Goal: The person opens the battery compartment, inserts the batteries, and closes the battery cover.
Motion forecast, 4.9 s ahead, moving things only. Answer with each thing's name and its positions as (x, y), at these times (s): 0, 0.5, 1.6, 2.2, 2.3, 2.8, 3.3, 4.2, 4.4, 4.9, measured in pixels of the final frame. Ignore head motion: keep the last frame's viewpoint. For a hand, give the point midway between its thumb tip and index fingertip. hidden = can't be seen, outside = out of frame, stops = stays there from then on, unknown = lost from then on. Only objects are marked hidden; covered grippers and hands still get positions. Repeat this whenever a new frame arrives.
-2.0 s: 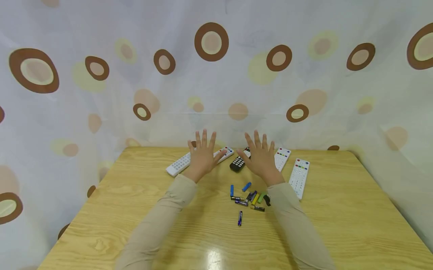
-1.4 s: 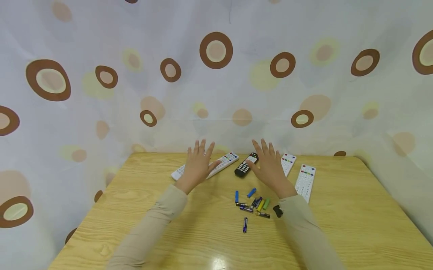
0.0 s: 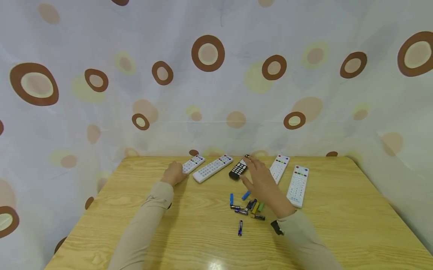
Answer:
white remote control: (190, 165) (186, 163) (197, 170) (209, 176) (211, 176) (214, 177) stops
white battery cover: hidden hidden (196, 180) (209, 189) (210, 191) (212, 193) (214, 195) stops
left hand: (190, 171) (188, 170) (199, 165) (210, 169) (211, 170) (215, 171) (216, 173) (218, 175) stops
right hand: (246, 165) (243, 169) (233, 174) (224, 177) (223, 179) (221, 187) (220, 194) stops

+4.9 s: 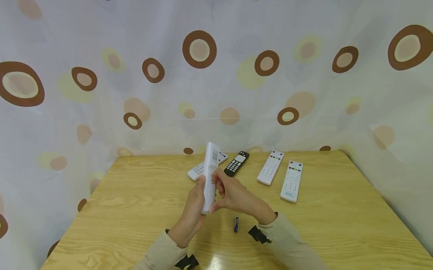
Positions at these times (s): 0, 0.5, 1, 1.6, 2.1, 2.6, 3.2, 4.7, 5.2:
white remote control: (210, 178) (207, 178) (206, 179) (204, 178) (203, 178) (201, 182) (204, 185) (210, 184) (211, 183)
white battery cover: (210, 194) (215, 198) (220, 191) (232, 186) (238, 197) (244, 230) stops
dark blue battery: (236, 224) (236, 224) (236, 224) (236, 224) (236, 224) (236, 224) (236, 224) (230, 201) (232, 187)
left hand: (214, 174) (210, 172) (206, 172) (204, 172) (204, 174) (202, 177) (205, 181) (208, 177) (210, 177)
right hand: (216, 195) (214, 196) (220, 191) (238, 185) (246, 199) (249, 228) (250, 228) (235, 199) (235, 184)

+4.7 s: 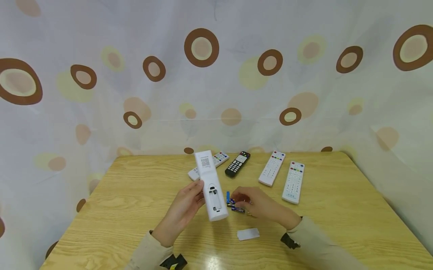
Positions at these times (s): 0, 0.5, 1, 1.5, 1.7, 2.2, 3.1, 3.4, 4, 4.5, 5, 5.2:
dark blue battery: (232, 202) (234, 189) (226, 191) (220, 197) (219, 199) (218, 199) (220, 199) (219, 198) (219, 197) (218, 199) (219, 196) (215, 196)
right hand: (237, 200) (238, 186) (231, 188) (225, 192) (223, 193) (222, 194) (223, 197) (222, 195) (223, 190) (221, 204) (227, 194) (240, 187)

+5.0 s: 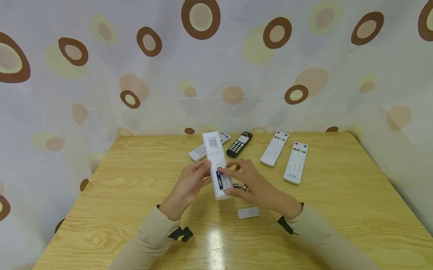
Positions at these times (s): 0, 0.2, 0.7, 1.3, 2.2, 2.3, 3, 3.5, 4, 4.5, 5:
dark blue battery: (238, 189) (238, 189) (238, 189) (237, 190) (237, 179) (237, 178) (225, 187) (225, 188) (227, 187) stops
right hand: (227, 177) (241, 170) (251, 186) (243, 189) (238, 178) (238, 176) (231, 196) (232, 197) (234, 183) stops

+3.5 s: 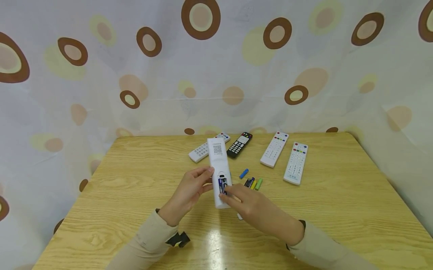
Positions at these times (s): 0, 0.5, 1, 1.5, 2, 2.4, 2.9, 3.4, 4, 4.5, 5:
white battery cover: (240, 217) (240, 217) (240, 217) (240, 217) (249, 215) (247, 216) (244, 208) (249, 193) (235, 182) (226, 191) (228, 193)
right hand: (232, 197) (233, 183) (236, 185) (236, 183) (249, 208) (251, 212) (251, 206) (253, 188) (243, 170) (232, 174) (231, 177)

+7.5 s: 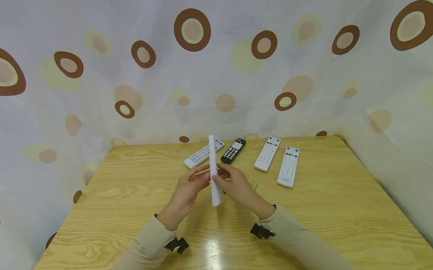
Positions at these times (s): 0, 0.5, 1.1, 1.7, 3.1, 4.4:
white remote control: (214, 171) (203, 174) (185, 188) (174, 196) (173, 199) (173, 206)
left hand: (214, 169) (206, 170) (187, 180) (177, 190) (176, 191) (209, 150)
right hand: (219, 169) (212, 171) (198, 181) (185, 194) (189, 197) (235, 193)

